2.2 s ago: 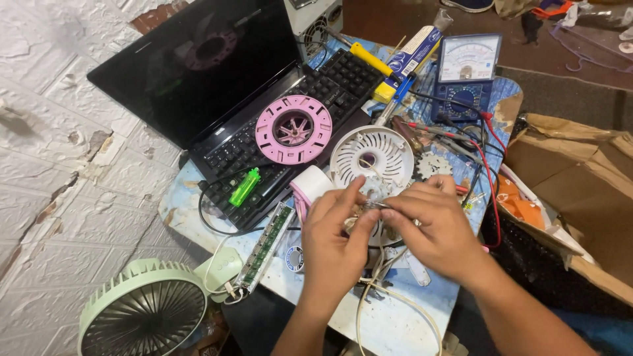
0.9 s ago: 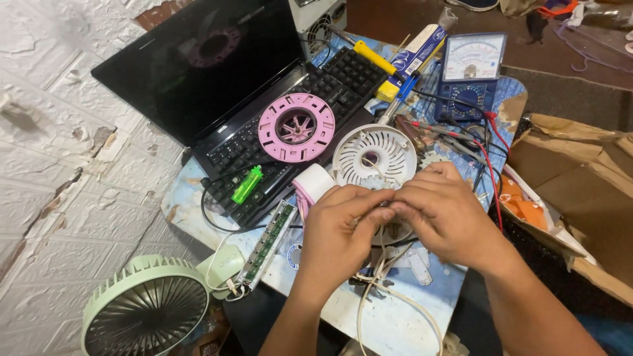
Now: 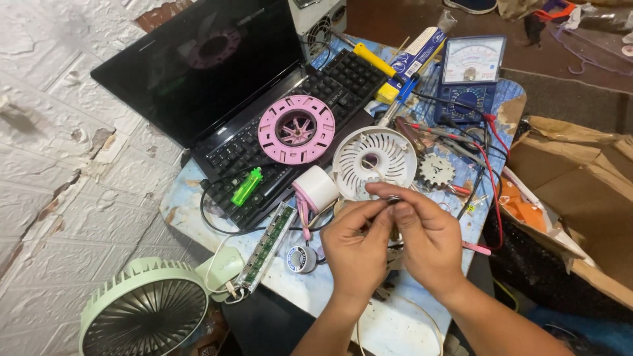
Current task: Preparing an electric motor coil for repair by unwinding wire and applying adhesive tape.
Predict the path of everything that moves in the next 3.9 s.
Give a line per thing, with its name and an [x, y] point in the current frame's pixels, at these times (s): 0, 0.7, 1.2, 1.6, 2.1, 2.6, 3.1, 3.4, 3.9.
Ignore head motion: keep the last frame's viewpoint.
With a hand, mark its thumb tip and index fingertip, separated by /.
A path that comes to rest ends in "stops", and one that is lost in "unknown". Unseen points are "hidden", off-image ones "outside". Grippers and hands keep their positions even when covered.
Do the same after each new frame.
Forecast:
small metal scissors: [396, 200] [400, 201] [411, 205] hidden hidden hidden hidden hidden hidden
left hand: [393, 207]/[390, 200] [382, 201]/[382, 196] [401, 211]/[400, 205] [393, 222]/[402, 188] [387, 224]/[406, 207] [364, 226]/[375, 213] [287, 249]/[281, 239] [277, 261]/[271, 256] [286, 266]/[282, 260]
right hand: [401, 202]/[380, 193] [391, 204]/[389, 186] [420, 209]/[401, 185] [412, 208]/[407, 172] [401, 221]/[392, 197] [380, 223]/[371, 215] [381, 220]/[368, 201] [397, 216]/[385, 206] [423, 219]/[414, 210]

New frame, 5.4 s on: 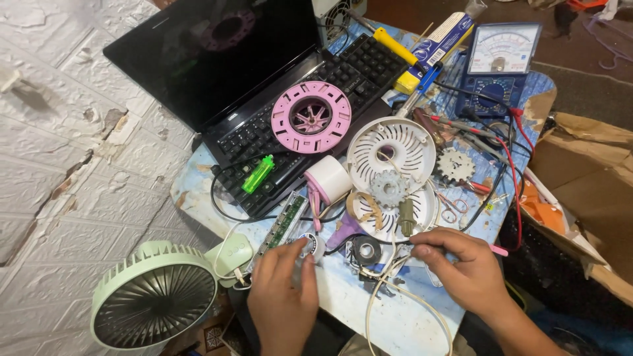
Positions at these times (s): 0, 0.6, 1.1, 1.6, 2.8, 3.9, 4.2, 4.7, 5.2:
black spool of copper wire: [367, 250] [367, 250] [367, 250] [367, 250] [374, 257] [412, 254] [412, 249] [402, 251] [381, 263]
white cable: [382, 279] [382, 279] [382, 279] [382, 279] [382, 279] [382, 292] stops
left hand: [311, 261]/[308, 243] [317, 259]/[313, 230] [347, 252]/[348, 244] [343, 243]/[352, 230] [370, 259]/[367, 230] [393, 256]/[396, 236] [382, 248]/[385, 240] [381, 266]/[366, 227] [373, 267]/[373, 248]
right hand: [418, 250]/[411, 243] [410, 247]/[404, 241] [388, 261]/[385, 255] [371, 291]/[379, 268] [372, 283]/[383, 224] [432, 247]/[427, 206] [432, 251]/[423, 208] [422, 257]/[414, 221] [407, 267]/[400, 239]

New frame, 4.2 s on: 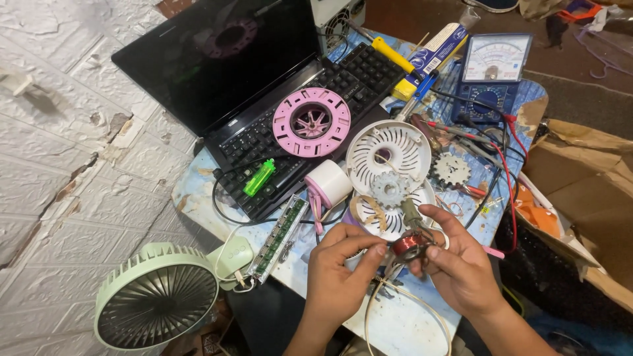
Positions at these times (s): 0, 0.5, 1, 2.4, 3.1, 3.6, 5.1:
black spool of copper wire: [410, 246] [400, 249] [380, 259] [376, 274] [369, 269] [360, 266] [369, 262]
left hand: [381, 247]/[384, 239] [380, 265]/[366, 227] [372, 266]/[373, 247] [367, 274]/[379, 262] [359, 269]/[370, 254] [350, 266]/[362, 249] [358, 260]/[369, 242]
right hand: [429, 250]/[421, 209] [420, 256]/[412, 222] [405, 267]/[399, 239] [408, 253]/[399, 231] [422, 248]/[412, 216] [491, 223]/[485, 214] [448, 237]/[434, 233]

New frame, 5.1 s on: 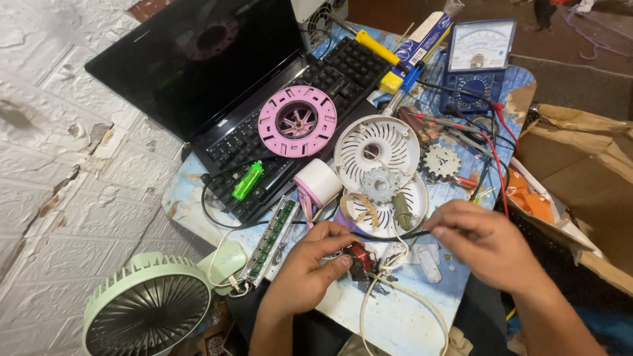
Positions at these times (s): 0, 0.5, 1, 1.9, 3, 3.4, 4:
black spool of copper wire: [360, 260] [343, 264] [345, 265] [348, 267] [346, 268] [348, 272] [352, 275]
small metal scissors: hidden [391, 285] [384, 300] [374, 293] stops
left hand: [349, 258]/[360, 240] [333, 264]/[345, 246] [336, 263]/[348, 246] [339, 267]/[353, 249] [340, 265]/[355, 251] [343, 269]/[359, 257] [347, 271]/[362, 259]
right hand: [438, 230]/[425, 226] [411, 286]/[378, 280] [396, 328]/[377, 320] [380, 317]/[367, 312] [391, 314]/[374, 316] [385, 316]/[371, 314] [382, 319]/[371, 314]

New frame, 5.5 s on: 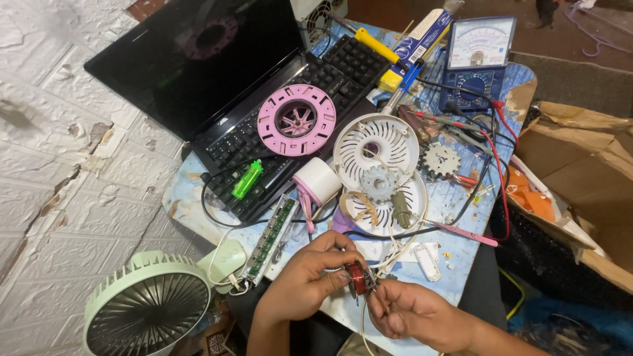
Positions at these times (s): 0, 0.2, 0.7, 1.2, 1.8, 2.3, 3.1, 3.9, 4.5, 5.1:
black spool of copper wire: [356, 278] [356, 279] [352, 264] [362, 262] [364, 259] [367, 258] [366, 255] [379, 247] [380, 249] [393, 248]
small metal scissors: [377, 291] [375, 287] [405, 239] [400, 236] hidden hidden hidden hidden hidden hidden
left hand: [352, 274]/[369, 265] [351, 273]/[368, 264] [344, 264]/[358, 248] [354, 260]/[367, 245] [356, 258]/[366, 244] [356, 258]/[366, 244] [355, 257]/[365, 237] [359, 256]/[358, 228] [359, 247]/[364, 243] [347, 239]/[355, 241]
right hand: [392, 314]/[379, 315] [387, 314]/[379, 315] [406, 258]/[407, 249] [430, 258]/[419, 262] [392, 266]/[378, 245] [386, 275]/[383, 239] [380, 286]/[381, 237] [390, 262]/[391, 228] [392, 264]/[391, 230] [395, 261]/[391, 228]

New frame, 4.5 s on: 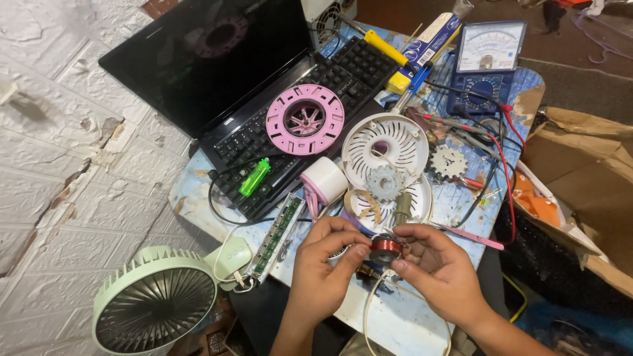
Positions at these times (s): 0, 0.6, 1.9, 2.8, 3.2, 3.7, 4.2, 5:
black spool of copper wire: [385, 248] [398, 247] [410, 261] [416, 256] [407, 255] [404, 268] [400, 280] [399, 278]
small white spool with blue label: [338, 253] [338, 253] hidden [352, 258] [354, 252] [357, 248] stops
left hand: [365, 245]/[370, 242] [353, 238]/[361, 239] [380, 253]/[389, 246] [359, 267]/[342, 231] [360, 265]/[358, 233] [360, 262]/[353, 214] stops
right hand: [396, 263]/[397, 230] [400, 261]/[396, 228] [378, 265]/[373, 253] [382, 263]/[384, 265] [379, 266]/[379, 272] stops

